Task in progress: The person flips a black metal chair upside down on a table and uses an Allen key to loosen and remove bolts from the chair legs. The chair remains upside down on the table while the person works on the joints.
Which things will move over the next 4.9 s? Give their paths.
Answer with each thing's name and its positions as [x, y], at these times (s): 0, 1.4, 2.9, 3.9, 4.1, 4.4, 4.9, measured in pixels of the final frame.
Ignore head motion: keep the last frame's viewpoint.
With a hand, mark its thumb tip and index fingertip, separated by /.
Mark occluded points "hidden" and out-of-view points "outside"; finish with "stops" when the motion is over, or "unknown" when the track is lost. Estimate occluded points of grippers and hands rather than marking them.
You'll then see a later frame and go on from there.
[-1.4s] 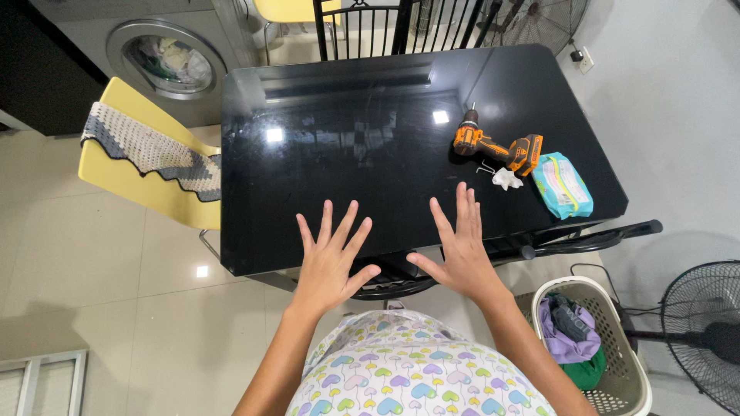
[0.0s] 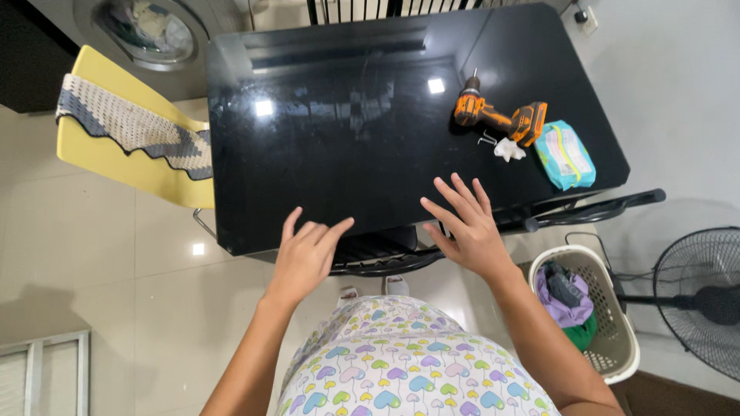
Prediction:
black metal chair: [376, 254] [394, 264] [355, 302] [303, 345] [298, 353] [298, 357] [280, 400]
left hand: [336, 242]/[348, 222] [340, 282]/[331, 275] [267, 254]/[244, 248] [272, 352]/[282, 350] [277, 360]/[271, 362] [272, 357]/[266, 362] [250, 366]/[241, 373]
right hand: [427, 225]/[424, 200] [455, 258]/[459, 244] [416, 298]/[400, 284] [439, 284]/[399, 254] [449, 291]/[404, 255] [461, 278]/[421, 245] [487, 248]/[559, 202]

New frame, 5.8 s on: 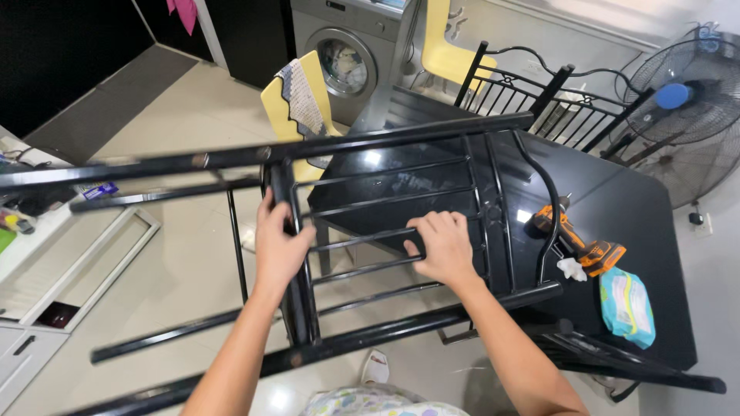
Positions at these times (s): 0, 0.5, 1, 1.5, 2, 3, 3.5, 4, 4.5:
black metal chair: [318, 243] [394, 193] [437, 180] [443, 179] [441, 173] [444, 169] [453, 159] [458, 161] [461, 161]
orange and black cordless drill: [575, 240] [575, 240] [575, 240] [575, 240] [575, 240] [575, 240] [575, 240] [562, 262] [559, 263]
left hand: [308, 229]/[291, 224] [416, 171]/[399, 166] [459, 161]/[448, 152] [468, 168]/[460, 155] [466, 157]/[462, 144] [465, 143]/[456, 140] [464, 239]/[475, 215] [491, 243]/[492, 241] [489, 256]/[485, 241]
right hand: [409, 244]/[412, 227] [479, 220]/[497, 204] [502, 221]/[524, 203] [503, 226]/[523, 210] [495, 219]/[510, 205] [499, 218]/[505, 196] [501, 218]/[511, 191] [570, 289]/[588, 271] [560, 290]/[585, 272]

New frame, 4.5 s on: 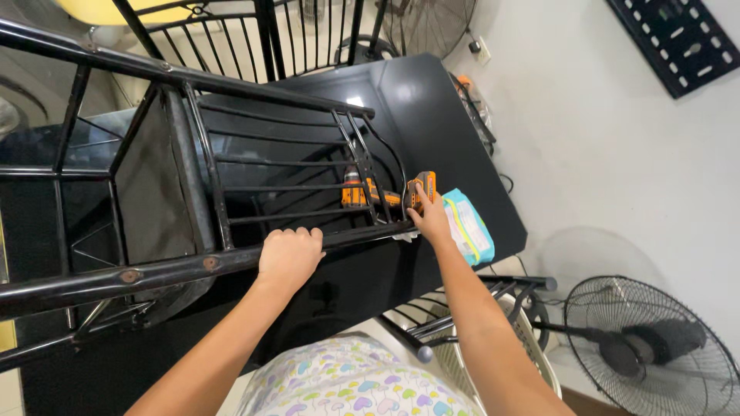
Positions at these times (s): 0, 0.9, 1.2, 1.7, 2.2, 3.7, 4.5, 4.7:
black metal chair: [202, 179] [185, 164] [175, 164] [168, 165] [178, 164] [184, 165] stops
orange and black cordless drill: [391, 196] [420, 191] [423, 194] [426, 197] [418, 192] [415, 183] stops
silver Allen key: hidden [383, 235] [383, 235] [383, 235] hidden hidden [326, 242] [312, 238]
left hand: [321, 256]/[307, 244] [322, 230]/[305, 219] [320, 224]/[302, 212] [319, 218]/[301, 209] [315, 219]/[300, 210] [303, 268]/[310, 261] [282, 269]/[286, 262] [254, 276]/[256, 269]
right hand: [407, 211]/[417, 181] [372, 215]/[397, 180] [370, 201]/[387, 178] [395, 235]/[399, 199] [418, 239]/[400, 206] [368, 221]/[375, 210] [329, 237]/[336, 236] [304, 245]/[311, 241]

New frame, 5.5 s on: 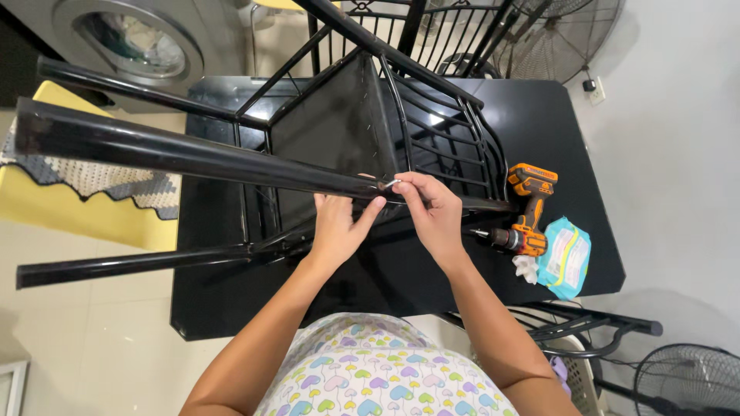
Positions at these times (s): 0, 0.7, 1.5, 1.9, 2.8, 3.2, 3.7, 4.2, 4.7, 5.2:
silver Allen key: [392, 184] [396, 188] [388, 197] [388, 196] [394, 197] [398, 188] [398, 197] [398, 194] [400, 197] [402, 200]
left hand: [382, 203]/[375, 187] [396, 204]/[385, 191] [395, 212]/[380, 193] [398, 215]/[380, 191] [393, 208]/[380, 190] [394, 209]/[379, 192] [395, 213]/[381, 193] [397, 211]/[382, 191] [396, 211]/[380, 186] [390, 210]/[383, 187]
right hand: [402, 185]/[399, 175] [404, 188]/[403, 180] [394, 195]/[401, 199] [395, 191]/[401, 193] [401, 164]/[404, 194] [371, 156]/[406, 160] [391, 176]/[405, 195] [391, 175]/[412, 191] [377, 197]/[395, 193] [402, 229]/[401, 223]

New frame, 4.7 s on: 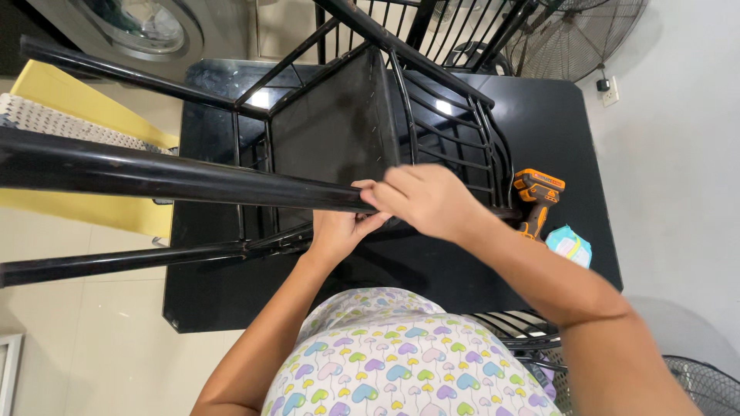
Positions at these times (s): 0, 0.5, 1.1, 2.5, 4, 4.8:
right hand: [370, 201]/[388, 198] [395, 234]/[394, 228] [417, 200]/[407, 200] [411, 174]/[393, 175] [407, 178]/[396, 179] [386, 174]/[374, 171]

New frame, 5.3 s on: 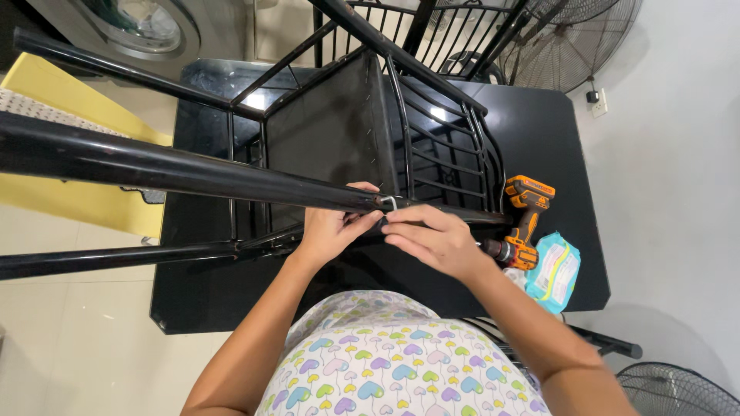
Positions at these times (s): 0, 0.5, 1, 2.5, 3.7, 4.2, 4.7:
silver Allen key: [393, 203] [398, 196] [394, 197] [393, 194] [393, 201] [394, 188] [388, 185]
right hand: [390, 240]/[387, 225] [419, 185]/[408, 182] [415, 190]/[403, 188] [404, 182]/[389, 179] [399, 229]/[397, 215] [410, 180]/[400, 175] [391, 162]/[379, 157]

